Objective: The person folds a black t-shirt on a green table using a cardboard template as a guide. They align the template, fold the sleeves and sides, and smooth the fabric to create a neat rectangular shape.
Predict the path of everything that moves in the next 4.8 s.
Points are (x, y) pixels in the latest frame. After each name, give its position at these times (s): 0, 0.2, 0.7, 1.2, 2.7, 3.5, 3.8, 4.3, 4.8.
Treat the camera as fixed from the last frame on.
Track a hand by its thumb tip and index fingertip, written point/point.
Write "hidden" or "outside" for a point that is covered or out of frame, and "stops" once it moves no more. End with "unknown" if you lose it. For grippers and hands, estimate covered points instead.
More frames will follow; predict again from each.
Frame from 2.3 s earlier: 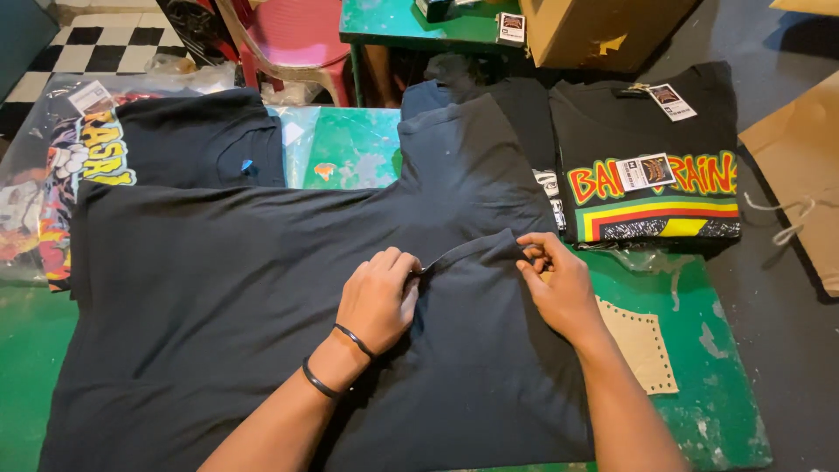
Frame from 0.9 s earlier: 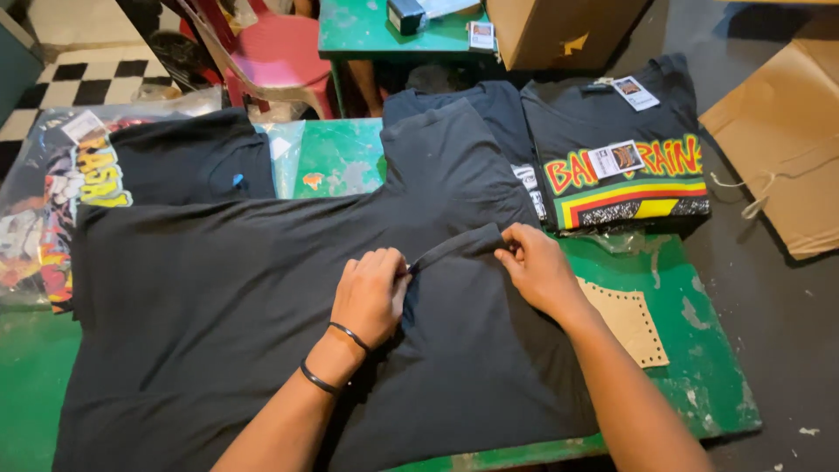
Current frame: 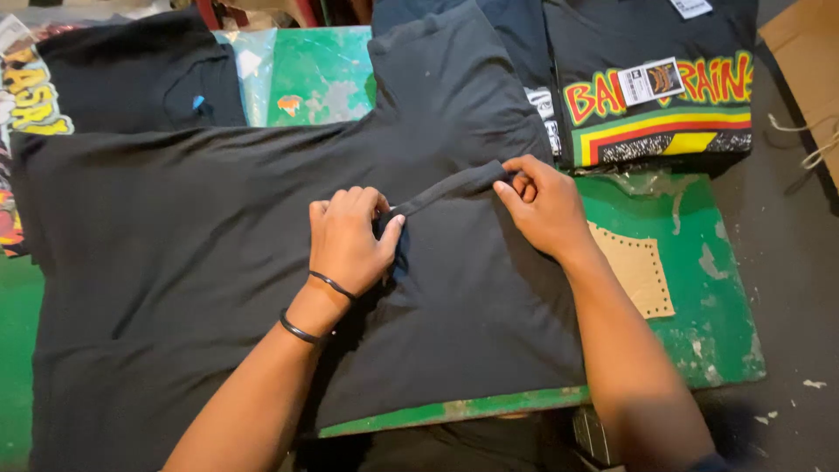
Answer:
plain black t-shirt: (299, 256) (302, 252) (287, 257) (302, 259) (300, 255) (308, 263) (312, 263) (304, 267) (303, 283)
left hand: (399, 226)/(383, 217) (399, 226)/(383, 216) (403, 239)/(396, 230) (404, 326)/(396, 318) (386, 298)/(382, 291) (441, 372)/(407, 292) (443, 373)/(424, 303) (386, 362)/(369, 300) (193, 359)/(167, 307)
right hand: (500, 191)/(503, 174) (504, 191)/(505, 176) (537, 211)/(545, 197) (588, 331)/(584, 315) (403, 377)/(396, 369) (508, 343)/(530, 280) (498, 343)/(508, 285) (498, 343)/(509, 286) (489, 328)/(499, 271)

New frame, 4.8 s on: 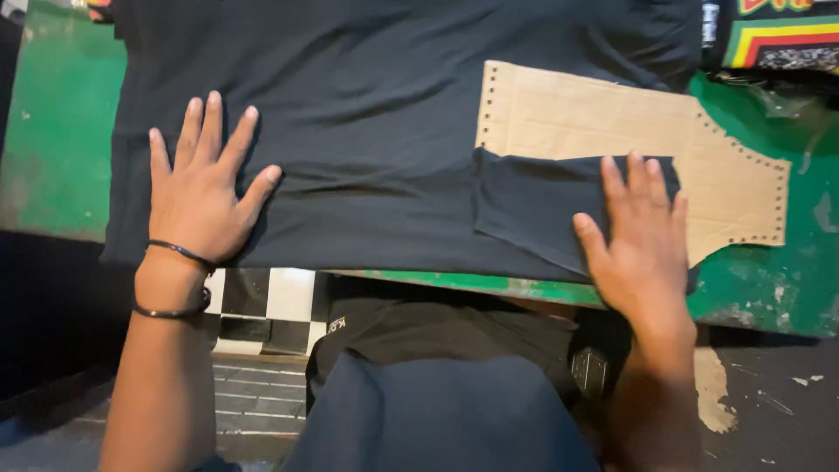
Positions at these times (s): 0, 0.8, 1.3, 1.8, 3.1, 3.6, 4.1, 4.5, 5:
plain black t-shirt: (400, 118) (400, 99) (418, 93) (439, 88) (426, 99) (412, 97) (414, 97) (396, 107) (390, 118)
left hand: (274, 172)/(254, 111) (407, 190)/(401, 124) (417, 162)/(407, 99) (481, 200)/(487, 128) (618, 302)/(655, 244) (613, 302)/(652, 242) (430, 219)/(433, 165) (342, 184)/(328, 123) (282, 154)/(272, 155)
right hand: (579, 217)/(608, 160) (602, 173)/(628, 124) (604, 179)/(627, 132) (690, 190)/(697, 144) (691, 297)/(693, 296) (684, 286)/(699, 287) (564, 228)/(586, 174) (546, 235)/(563, 180) (546, 236)/(559, 183)

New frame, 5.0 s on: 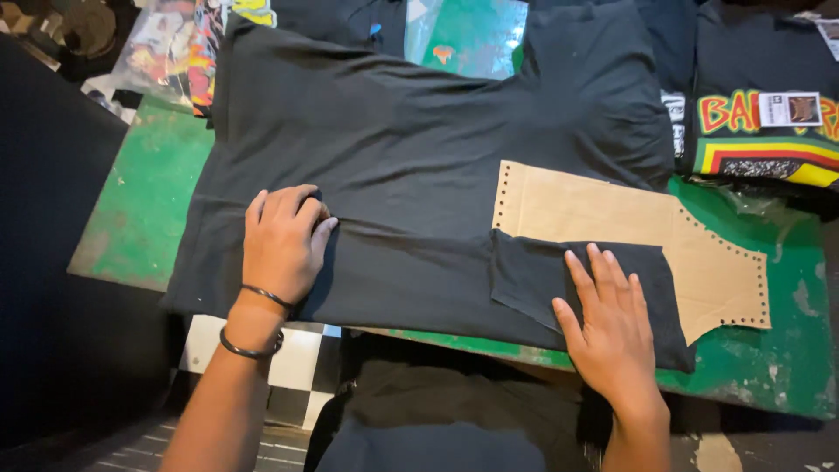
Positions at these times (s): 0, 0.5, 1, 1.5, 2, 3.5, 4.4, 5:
plain black t-shirt: (426, 197) (420, 197) (418, 195) (419, 194) (416, 197) (421, 198) (449, 184) (420, 177)
left hand: (332, 221)/(323, 222) (276, 238)/(269, 195) (354, 279)/(354, 239) (406, 323)/(406, 274) (251, 281)/(223, 232) (270, 224)/(261, 194) (508, 253)/(511, 189) (541, 85)/(528, 53)
right hand: (559, 303)/(568, 257) (526, 307)/(533, 257) (526, 310)/(541, 258) (472, 336)/(458, 293) (474, 336)/(460, 293) (459, 323)/(454, 278) (564, 282)/(580, 233) (623, 95)/(639, 71)

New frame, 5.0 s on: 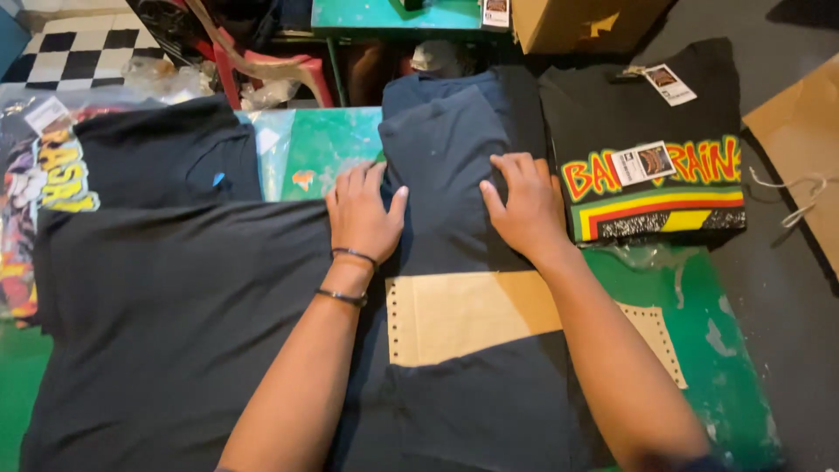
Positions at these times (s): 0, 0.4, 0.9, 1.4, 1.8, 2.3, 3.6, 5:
plain black t-shirt: (302, 321) (293, 309) (292, 305) (285, 308) (330, 329) (320, 366) (330, 405) (323, 400)
left hand: (405, 193)/(384, 165) (407, 197)/(406, 164) (405, 197)/(398, 145) (403, 197)/(384, 140) (390, 211)/(396, 188) (241, 261)/(243, 248) (101, 390)/(108, 370) (89, 331)/(51, 323)
right hand: (484, 188)/(492, 163) (469, 152)/(496, 118) (492, 145)/(487, 128) (480, 136)/(477, 118) (514, 258)/(500, 226) (539, 270)/(530, 261) (468, 444)/(454, 374) (359, 310)/(354, 285)

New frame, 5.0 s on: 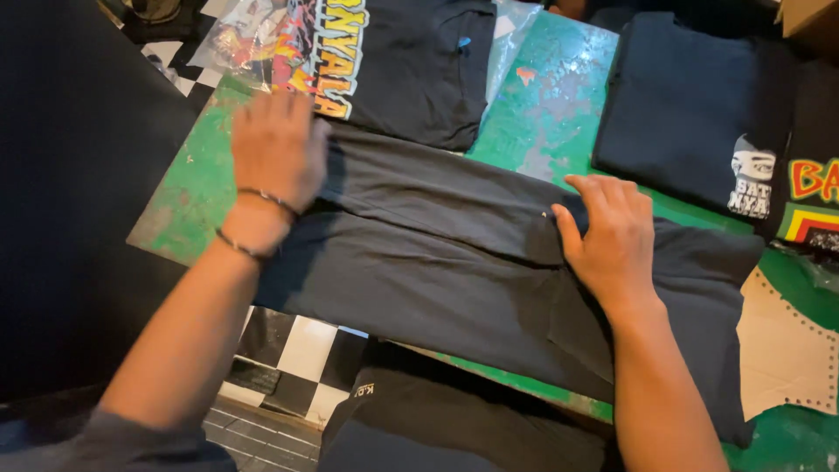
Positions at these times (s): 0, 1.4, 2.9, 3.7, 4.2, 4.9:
plain black t-shirt: (492, 269) (525, 274) (560, 235) (572, 249) stops
left hand: (325, 128)/(309, 106) (484, 232)/(477, 223) (742, 256)/(762, 243) (740, 270)/(770, 243) (731, 279)/(769, 244) (646, 357)/(666, 302)
right hand: (555, 206)/(567, 180) (581, 279)/(588, 259) (722, 365)/(734, 375) (731, 417)/(731, 411) (732, 424)/(724, 426) (744, 406)/(737, 398)

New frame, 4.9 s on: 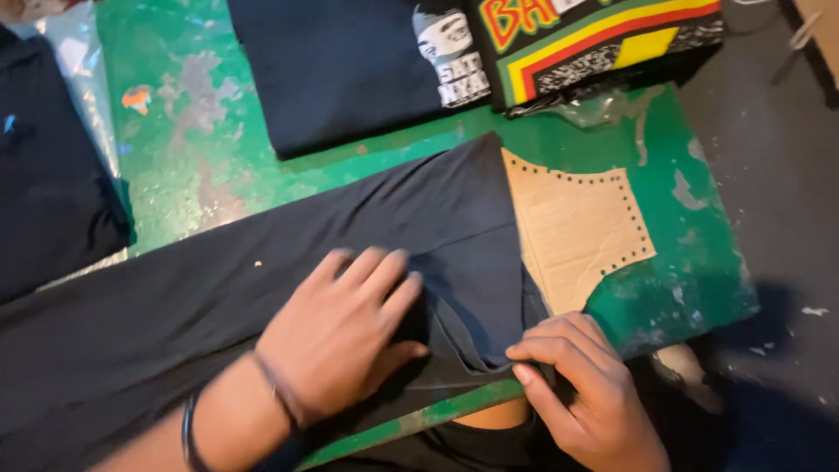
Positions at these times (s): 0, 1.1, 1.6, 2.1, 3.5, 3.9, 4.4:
plain black t-shirt: (256, 328) (233, 345) (238, 345) (238, 345) (231, 335) stops
left hand: (427, 355)/(414, 285) (359, 382)/(358, 346) (333, 397)/(329, 371) (360, 397)/(374, 390) (356, 183)/(348, 171) (383, 198)/(380, 167) (389, 195)/(370, 174)
right hand: (518, 366)/(512, 357) (532, 357)/(529, 348) (580, 356)/(571, 332) (539, 290)/(537, 276) (490, 151)/(490, 138) (467, 163)/(476, 146) (475, 153)/(489, 145)

